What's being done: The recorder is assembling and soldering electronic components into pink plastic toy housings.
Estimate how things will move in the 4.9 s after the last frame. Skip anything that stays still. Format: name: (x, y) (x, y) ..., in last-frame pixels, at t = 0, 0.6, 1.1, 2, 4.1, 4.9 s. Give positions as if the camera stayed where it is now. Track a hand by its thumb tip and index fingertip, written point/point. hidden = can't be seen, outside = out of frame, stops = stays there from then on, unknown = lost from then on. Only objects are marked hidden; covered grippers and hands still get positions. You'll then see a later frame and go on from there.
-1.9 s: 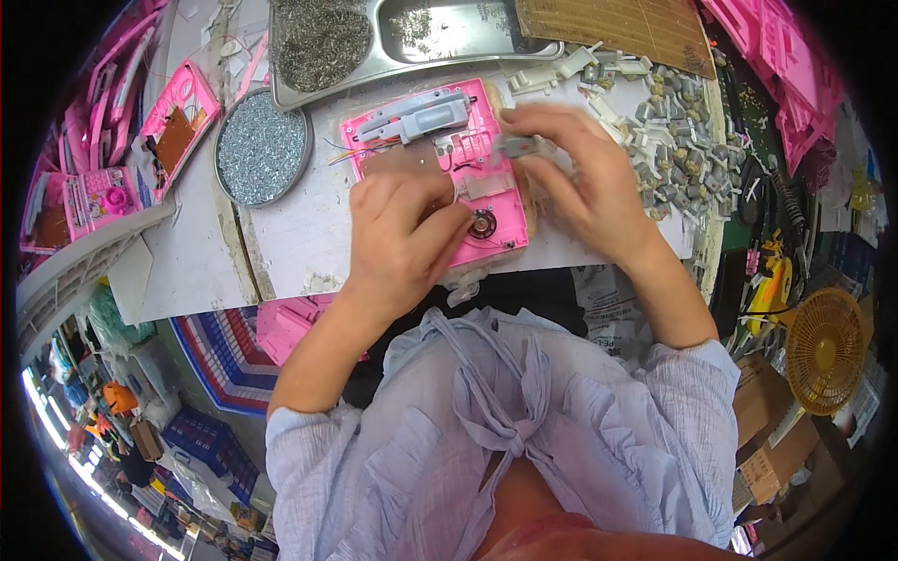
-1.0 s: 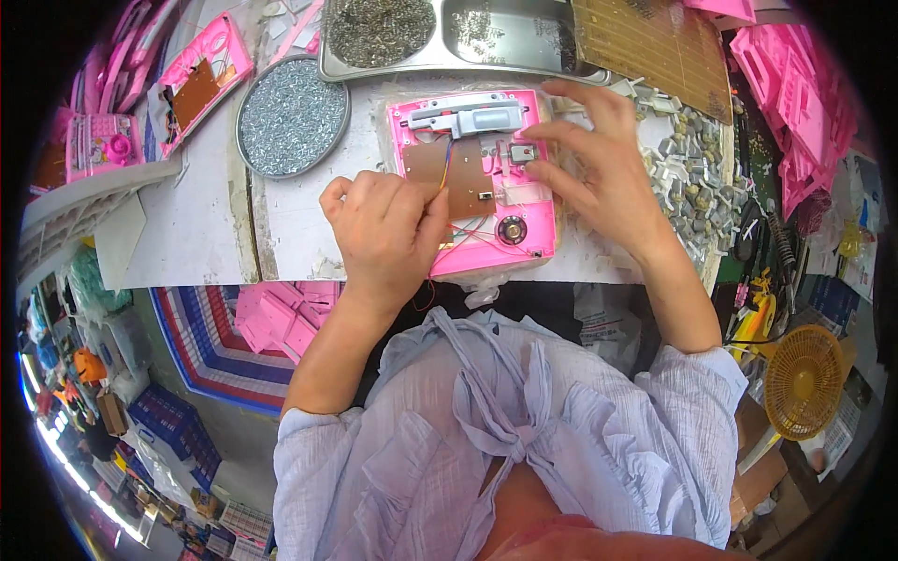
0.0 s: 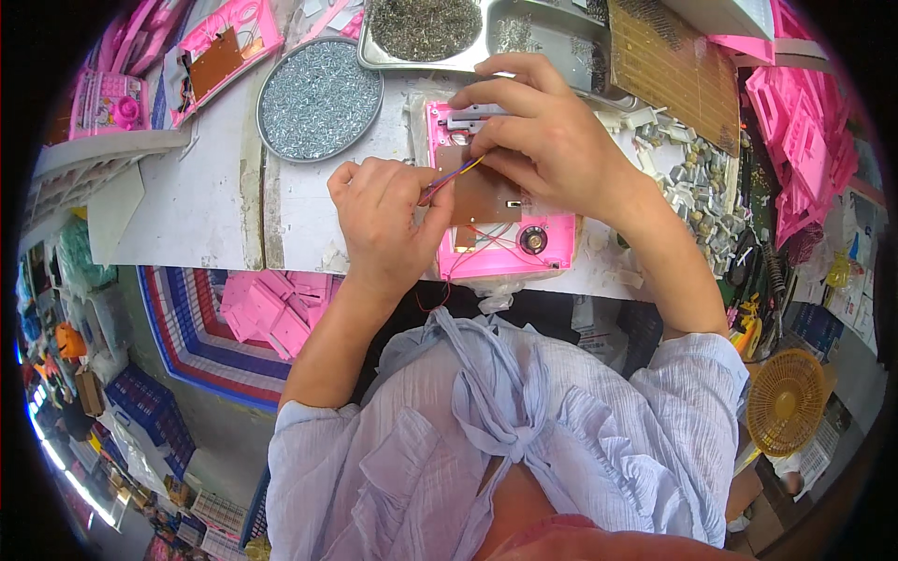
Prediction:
bunch of multicolored wires: (456, 173) (522, 150) (535, 153) (528, 160) hidden hidden
left hand: (446, 188)/(436, 184) (513, 180)/(523, 141) (529, 158)/(527, 152) (532, 165)/(535, 156) (529, 171)/(532, 159) (532, 184)/(536, 173)
right hand: (487, 158)/(480, 144) (533, 163)/(542, 151) (712, 229)/(719, 227) (781, 374)/(779, 356) (622, 245)/(644, 222) (619, 260)/(636, 237)

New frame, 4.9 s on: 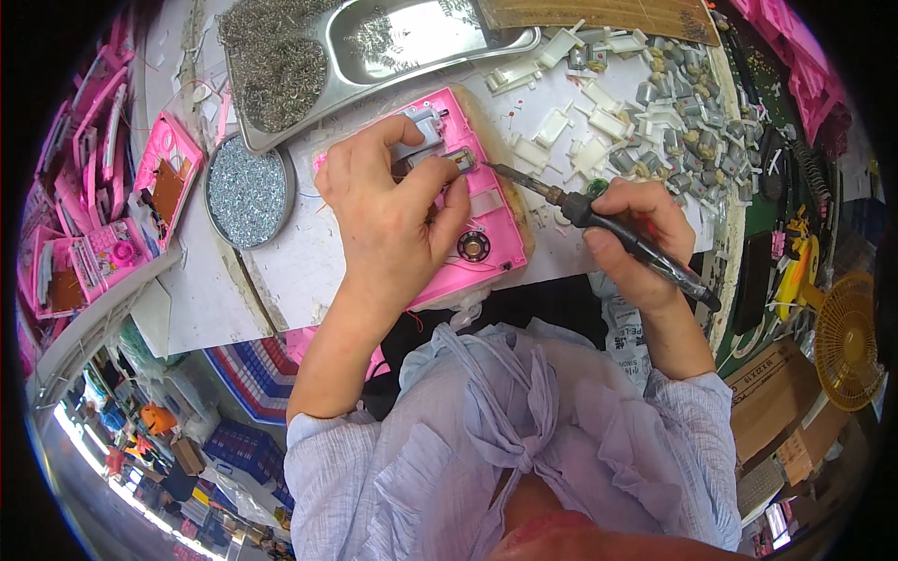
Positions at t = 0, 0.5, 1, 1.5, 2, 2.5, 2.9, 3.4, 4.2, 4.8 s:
black soldering iron: (596, 219) (588, 220) (596, 239) (603, 234) (603, 232) (593, 186) (443, 121) (432, 106) (434, 154) (448, 119)
left hand: (454, 185)/(449, 174) (452, 187)/(448, 171) (460, 184)/(450, 172) (459, 184)/(453, 168) (450, 191)/(426, 147) (363, 175)/(356, 164) (388, 170)/(373, 156) (378, 168)/(374, 156) (379, 180)/(373, 174) (400, 183)/(392, 175)
right hand: (582, 237)/(597, 201) (568, 236)/(585, 201) (571, 249)/(596, 229) (582, 244)/(606, 222) (581, 244)/(606, 220) (578, 221)/(600, 170) (421, 159)/(408, 88) (418, 142)/(397, 76) (430, 175)/(396, 137) (422, 167)/(416, 89)

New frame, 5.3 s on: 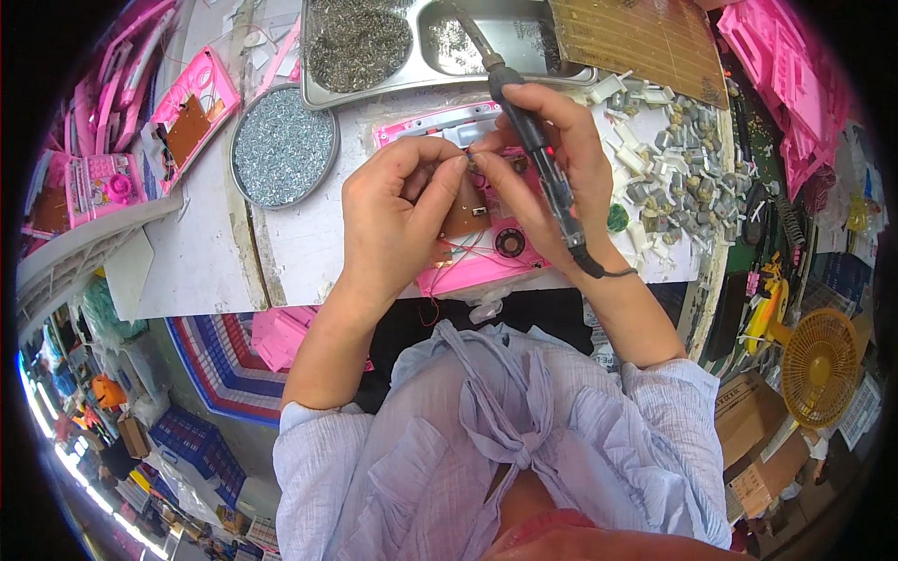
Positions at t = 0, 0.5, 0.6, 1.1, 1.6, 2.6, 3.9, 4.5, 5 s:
black soldering iron: (523, 121) (613, 167) (623, 190) (565, 218) (558, 217) (566, 202) (579, 207) (578, 207) (570, 206)
right hand: (487, 158)/(506, 92) (567, 200)/(616, 154) (594, 208)/(637, 170) (548, 224)/(568, 201) (543, 219)/(547, 209) (555, 209)/(554, 188) (564, 218)/(572, 191) (565, 215)/(572, 192) (556, 212)/(565, 191)

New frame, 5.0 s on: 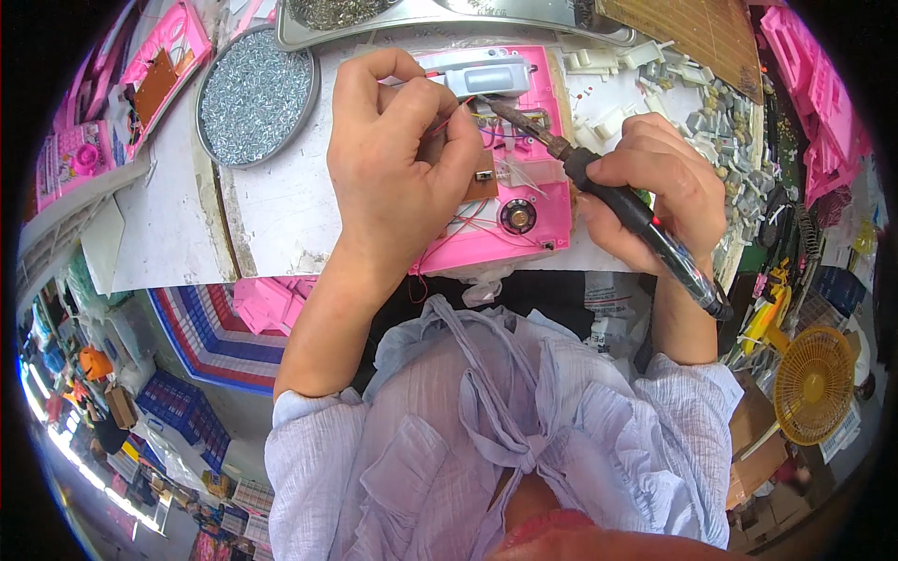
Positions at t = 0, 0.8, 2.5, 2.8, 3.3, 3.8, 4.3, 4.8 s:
black soldering iron: (600, 182) (614, 191) (682, 229) (641, 252) (632, 242) (633, 241) (640, 240) (652, 242)
bunch of multicolored wires: (460, 108) (459, 109) (440, 113) stops
thin red speaker wires: (474, 224) (474, 224) (498, 222) (503, 200) (506, 201) (509, 199) stops
left hand: (456, 114)/(450, 113) (456, 114)/(447, 114) (498, 193)/(507, 177) (487, 202)/(494, 189) stops
right hand: (580, 187)/(599, 164) (587, 196)/(611, 171) (663, 251)/(689, 210) (624, 261)/(632, 232) (615, 256)/(622, 223) (613, 251)/(617, 222) (621, 250)/(626, 220) (642, 257)/(648, 223)

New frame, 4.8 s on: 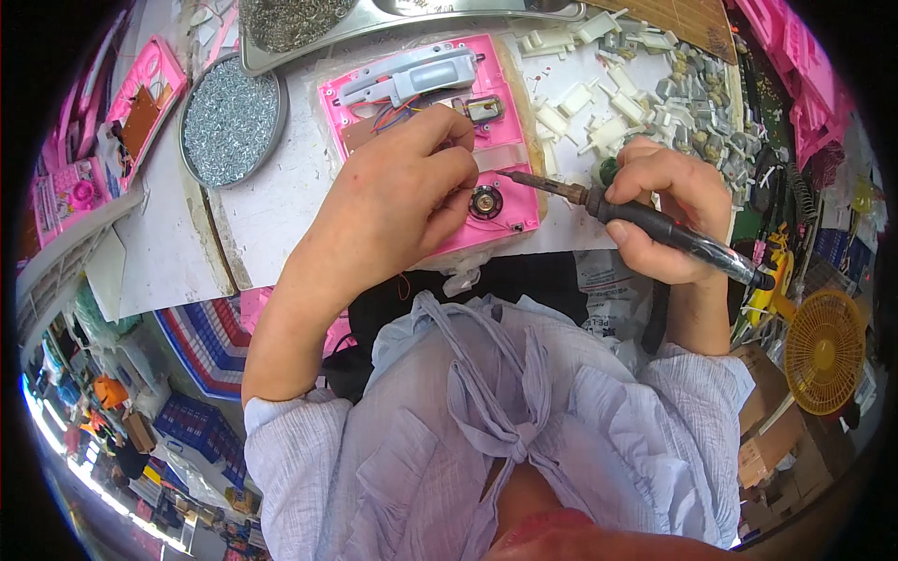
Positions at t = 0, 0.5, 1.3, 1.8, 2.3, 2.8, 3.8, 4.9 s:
black soldering iron: (624, 213) (619, 222) (609, 221) (606, 220) (614, 211) (654, 231) (715, 240) (609, 227)
right hand: (615, 229)/(617, 194) (601, 231)/(602, 203) (591, 229)/(590, 203) (591, 229)/(589, 204) (590, 224)/(591, 191) (643, 246)/(652, 205) (713, 250)/(723, 216) (581, 232)/(590, 203)

